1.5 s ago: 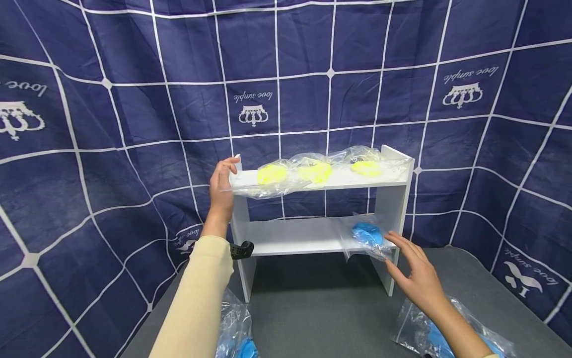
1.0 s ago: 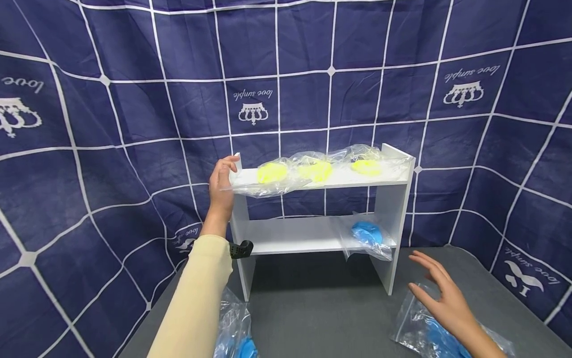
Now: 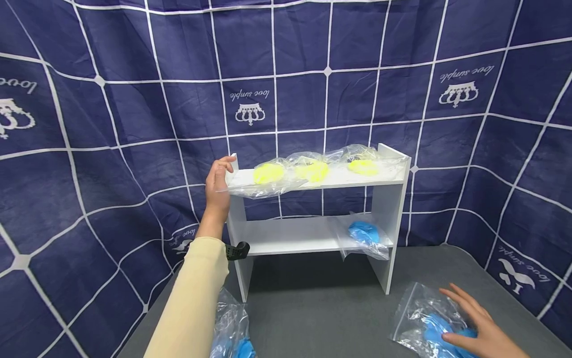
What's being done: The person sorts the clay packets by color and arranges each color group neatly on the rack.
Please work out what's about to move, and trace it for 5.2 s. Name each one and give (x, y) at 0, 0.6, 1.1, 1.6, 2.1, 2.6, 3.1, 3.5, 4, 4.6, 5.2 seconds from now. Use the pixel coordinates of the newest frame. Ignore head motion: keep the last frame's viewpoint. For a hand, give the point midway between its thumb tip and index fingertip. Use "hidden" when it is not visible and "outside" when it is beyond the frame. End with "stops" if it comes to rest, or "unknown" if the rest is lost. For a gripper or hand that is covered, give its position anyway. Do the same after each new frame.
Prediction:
blue clay in clear bag: (451, 326) (451, 326) (463, 334) (463, 327) (448, 315) (414, 313) (377, 313) (347, 290) (332, 243) (328, 222) (321, 229)
right hand: (442, 316) (460, 341) (460, 340) (462, 336) (443, 320) (410, 311) (373, 309) (345, 285) (330, 239) (324, 217) (321, 217)

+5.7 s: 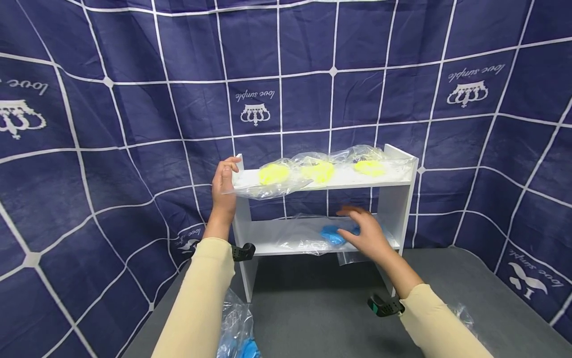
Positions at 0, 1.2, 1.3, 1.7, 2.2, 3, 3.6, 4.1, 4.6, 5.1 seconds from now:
blue clay in clear bag: (463, 318) (463, 318) (463, 318) (463, 318) (463, 318) (463, 318) (447, 340) (443, 339) (428, 337) (403, 330)
right hand: (337, 224) (381, 278) (387, 282) (405, 295) (418, 306) (437, 334) (439, 348) (434, 343) (417, 341) (391, 331)

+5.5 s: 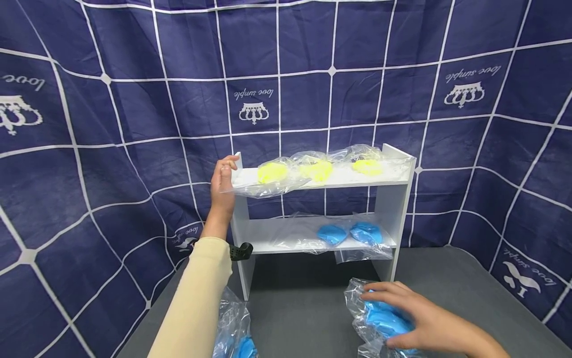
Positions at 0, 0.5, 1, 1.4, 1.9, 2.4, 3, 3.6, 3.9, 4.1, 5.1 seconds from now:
blue clay in clear bag: (384, 321) (369, 291) (349, 240) (351, 224) stops
left hand: (224, 168) (224, 168) (224, 168) (223, 168) (224, 168) (224, 168) (224, 168) (224, 167) (223, 166) (223, 166) (226, 228)
right hand: (373, 325) (355, 282) (340, 231) (339, 214) (341, 215) (362, 204) (416, 166) (402, 150) (402, 151) (401, 154) (403, 157)

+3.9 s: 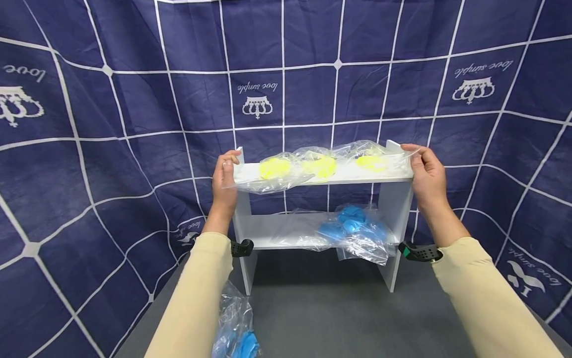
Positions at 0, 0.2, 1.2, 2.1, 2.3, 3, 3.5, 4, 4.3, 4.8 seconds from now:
blue clay in clear bag: (238, 332) (238, 332) (238, 332) (238, 332) (237, 336) (239, 336) (238, 323) (255, 297) (268, 274) (282, 232)
left hand: (226, 162) (226, 161) (228, 224) (220, 336) (222, 344) (219, 343) (220, 319) (235, 289) (249, 265) (263, 228)

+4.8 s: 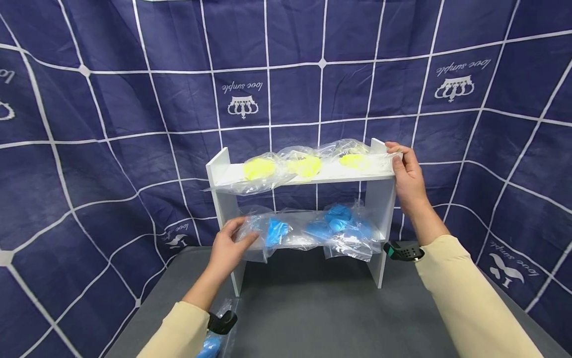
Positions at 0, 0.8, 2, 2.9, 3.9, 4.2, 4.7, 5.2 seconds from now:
blue clay in clear bag: (214, 343) (214, 343) (214, 343) (214, 343) (211, 336) (214, 332) (231, 317) (249, 284)
left hand: (249, 228) (253, 221) (232, 297) (193, 347) (196, 347) (198, 341) (210, 322) (230, 283)

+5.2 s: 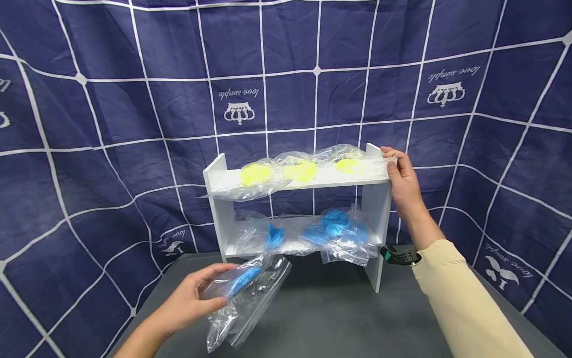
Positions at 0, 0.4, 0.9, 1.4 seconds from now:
blue clay in clear bag: (248, 287) (268, 245) (279, 216) (284, 221)
left hand: (227, 288) (251, 247) (272, 215) (281, 216)

